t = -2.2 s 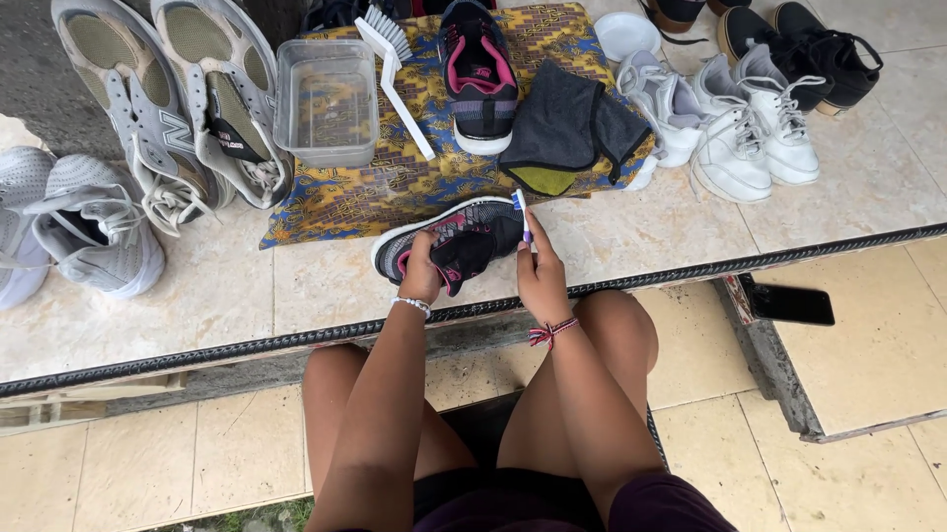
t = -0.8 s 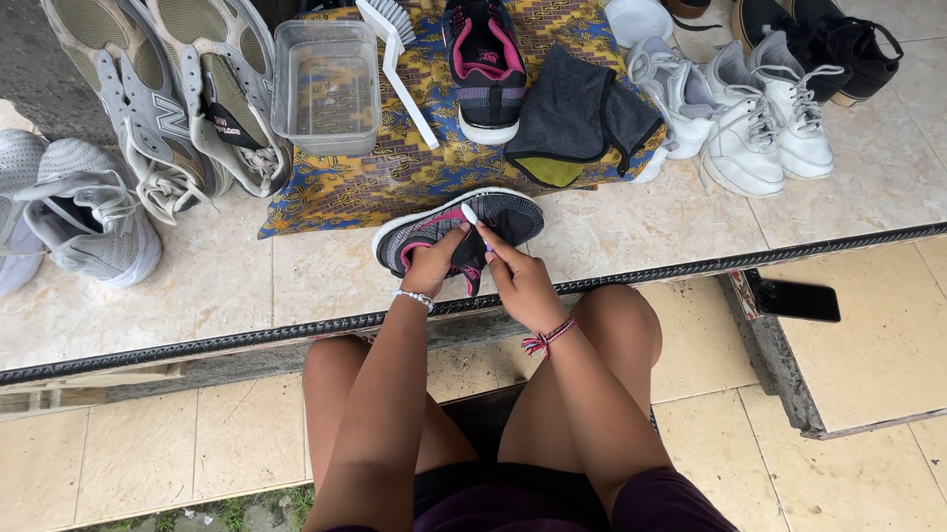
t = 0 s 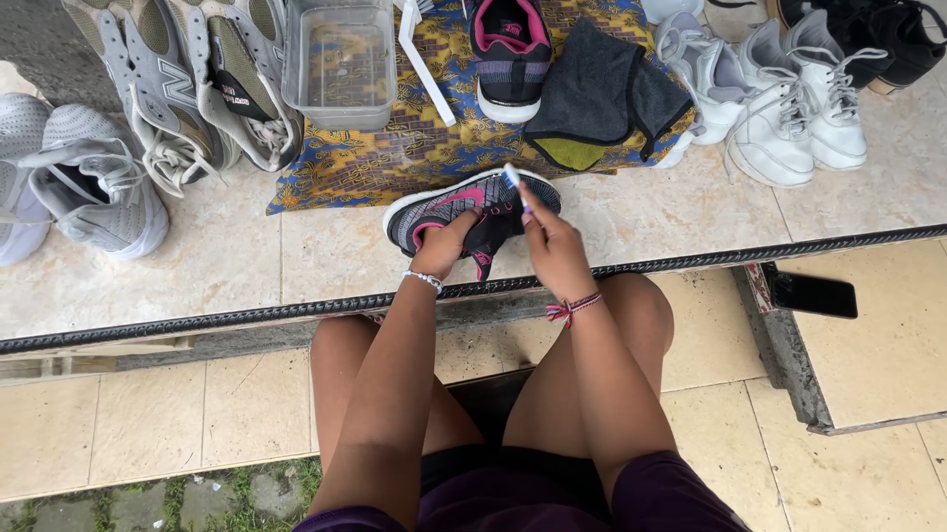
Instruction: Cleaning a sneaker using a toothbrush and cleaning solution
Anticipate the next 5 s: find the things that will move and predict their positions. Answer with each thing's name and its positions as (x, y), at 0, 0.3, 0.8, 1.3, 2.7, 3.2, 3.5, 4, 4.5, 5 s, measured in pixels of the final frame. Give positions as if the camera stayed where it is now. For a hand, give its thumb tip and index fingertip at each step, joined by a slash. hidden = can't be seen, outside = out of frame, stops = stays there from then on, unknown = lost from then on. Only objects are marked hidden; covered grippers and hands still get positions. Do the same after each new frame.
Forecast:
white and purple toothbrush: (521, 199) (501, 220) (479, 205) (366, 83) (502, 199) (509, 201) (517, 209) (509, 208) (491, 232) (510, 223)
left hand: (486, 218)/(478, 207) (482, 219)/(477, 209) (484, 217)/(480, 209) (442, 213)/(470, 203) (504, 226)/(487, 210) (435, 200)/(467, 197) (417, 196)/(463, 199) (412, 196)/(458, 202) (421, 184)/(476, 192) (420, 186)/(473, 194)
right hand: (529, 224)/(519, 186) (516, 244)/(500, 211) (496, 244)/(482, 203) (410, 116)/(386, 84) (526, 218)/(510, 202) (528, 217)/(513, 198) (539, 227)/(525, 211) (525, 224)/(511, 207) (514, 251)/(499, 228) (529, 246)/(516, 224)

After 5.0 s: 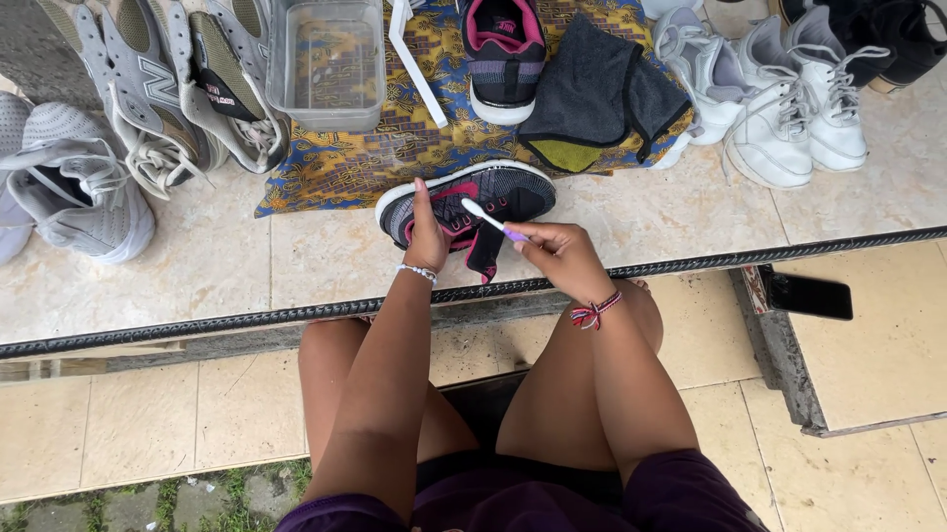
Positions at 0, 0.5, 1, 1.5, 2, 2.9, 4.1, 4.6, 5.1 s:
white and purple toothbrush: (500, 225) (516, 194) (529, 184) (502, 206) (495, 213) (477, 208) (500, 202) (485, 231) (499, 217)
left hand: (409, 185)/(463, 193) (435, 181)/(474, 189) (484, 210)/(478, 195) (487, 213)/(479, 198) (490, 212)/(485, 198) (451, 219)/(465, 208) (487, 198)/(481, 191) (444, 190)/(476, 217) (437, 191)/(463, 223)
right hand: (519, 247)/(506, 225) (531, 220)/(522, 201) (543, 219)/(535, 187) (521, 237)/(506, 206) (518, 240)/(498, 209) (499, 239)/(477, 209) (523, 230)/(503, 207) (517, 243)/(483, 220) (530, 241)/(507, 222)

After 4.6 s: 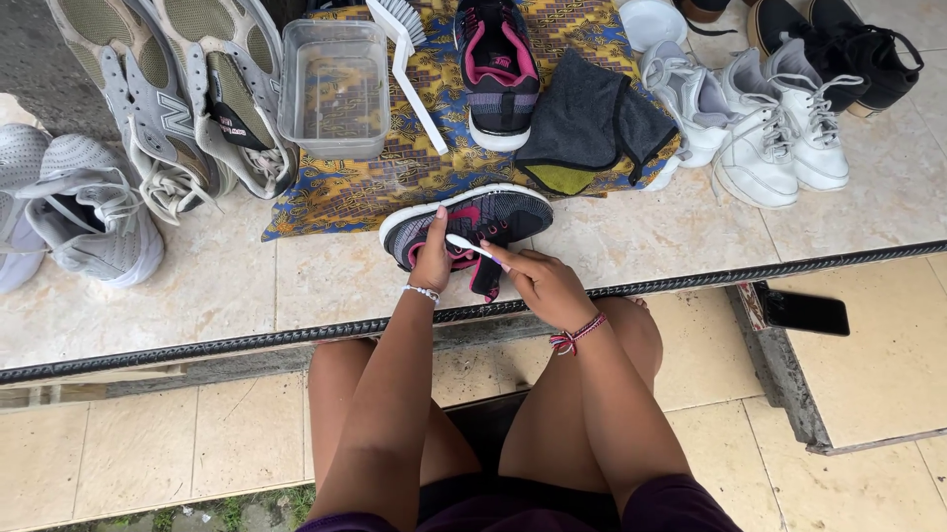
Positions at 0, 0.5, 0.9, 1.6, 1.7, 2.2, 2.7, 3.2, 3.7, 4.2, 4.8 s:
black and pink sneaker: (465, 229) (465, 228) (463, 233) (463, 234) (464, 235) (463, 238) (465, 243) (460, 255) (451, 269) (453, 246) (467, 233)
white and purple toothbrush: (484, 253) (497, 239) (515, 232) (532, 220) (534, 218) (540, 213) (516, 237) (513, 252) (510, 253) (528, 245) (532, 247)
left hand: (444, 214)/(476, 240) (438, 215)/(463, 246) (444, 213)/(472, 248) (459, 221)/(469, 248) (480, 235)/(479, 249) (504, 299)/(503, 263) (498, 269)/(507, 236) (469, 232)/(472, 235) (503, 263)/(486, 272) (498, 268)/(481, 248) (473, 266)/(444, 254)
right hand: (515, 264)/(482, 243) (528, 262)/(505, 244) (543, 260)/(523, 240) (550, 251)/(535, 223) (554, 250)/(538, 220) (557, 246)/(542, 218) (532, 263)/(519, 236) (525, 279)/(515, 252) (517, 276)/(512, 245) (530, 270)/(527, 236) (525, 285)/(533, 230)

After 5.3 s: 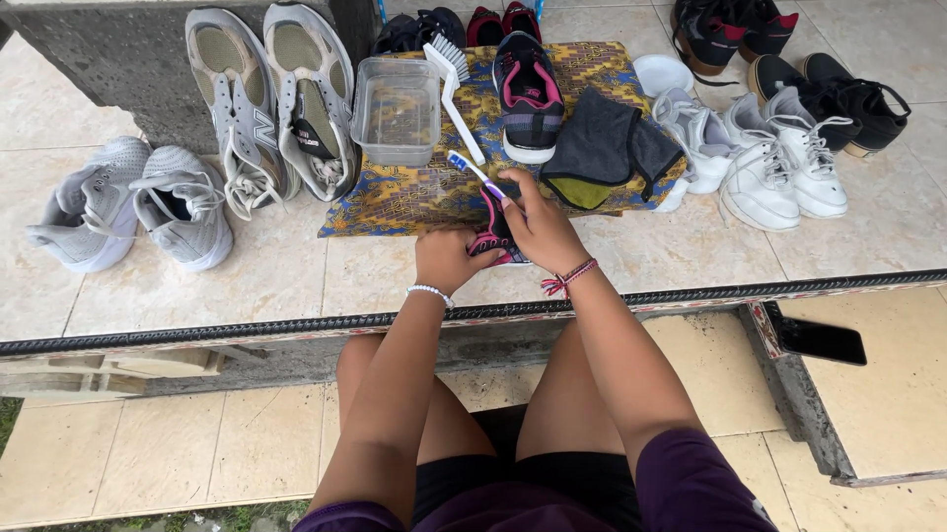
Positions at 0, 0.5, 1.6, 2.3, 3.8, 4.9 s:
black and pink sneaker: (485, 238) (488, 235) (492, 224) (499, 234) (498, 234) (505, 225)
white and purple toothbrush: (485, 180) (442, 133) (450, 139) (555, 243) (571, 237) (487, 246)
left hand: (498, 252)/(465, 261) (498, 248)/(460, 257) (494, 238)/(466, 253) (498, 228)/(478, 240) (494, 221)/(467, 215) (479, 193)/(473, 217)
right hand: (510, 204)/(503, 177) (473, 151)/(466, 146) (480, 170)/(471, 148) (565, 277)/(557, 248) (576, 272)/(572, 236) (503, 277)/(483, 242)

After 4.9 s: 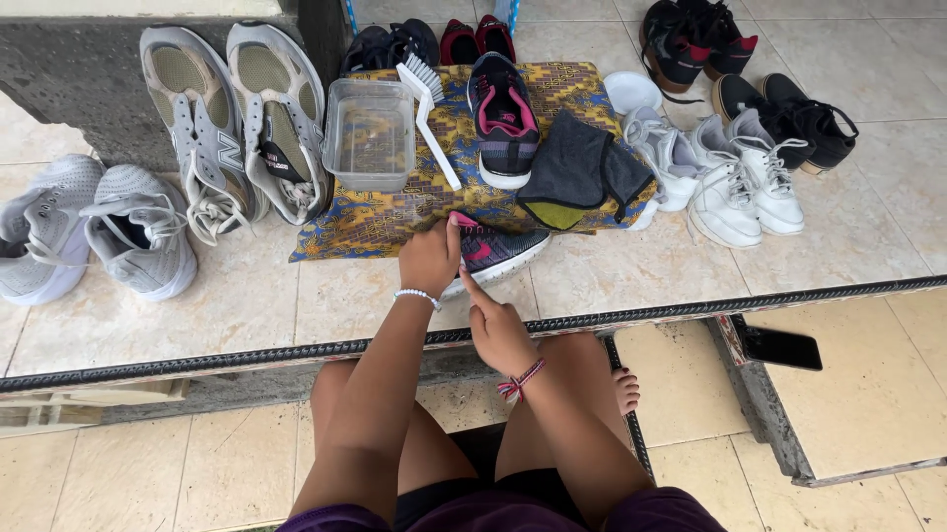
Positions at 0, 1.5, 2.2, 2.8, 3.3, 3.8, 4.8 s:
white and purple toothbrush: (465, 275) (496, 249) (507, 241) (507, 246) (464, 285) (552, 235) (537, 240)
left hand: (455, 220)/(450, 242) (443, 236)/(458, 228) (452, 235)/(465, 229) (489, 279)/(465, 228) (483, 271)/(465, 222) (488, 277)/(464, 225) (491, 262)/(452, 225)
right hand: (481, 306)/(460, 270) (505, 288)/(496, 246) (517, 280)/(505, 237) (517, 284)/(506, 242) (472, 296)/(454, 262) (557, 267)/(549, 230) (544, 274)/(536, 233)

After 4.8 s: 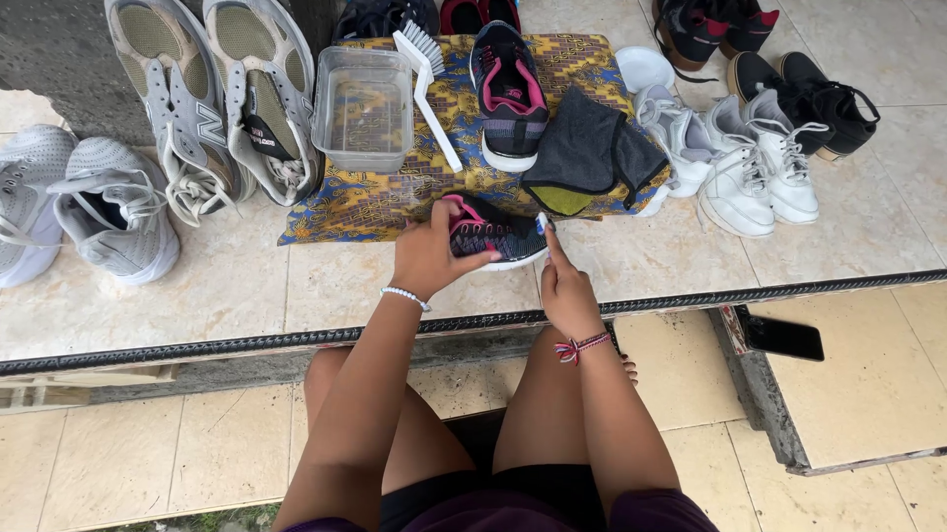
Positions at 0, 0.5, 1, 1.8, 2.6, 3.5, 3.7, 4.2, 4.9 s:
white and purple toothbrush: (546, 233) (547, 225) (558, 223) (529, 247) (528, 250) (530, 253) (551, 238) (548, 256) (543, 244)
left hand: (496, 256)/(455, 216) (498, 248)/(475, 253) (484, 263)/(473, 264) (503, 243)/(480, 260) stops
right hand: (552, 270)/(545, 226) (547, 266)/(548, 223) (552, 257)/(560, 221) (526, 287)/(531, 248) (525, 291)/(530, 251) (529, 292)/(534, 252) (544, 272)/(554, 234) (541, 293)/(552, 256) (539, 281)/(548, 242)

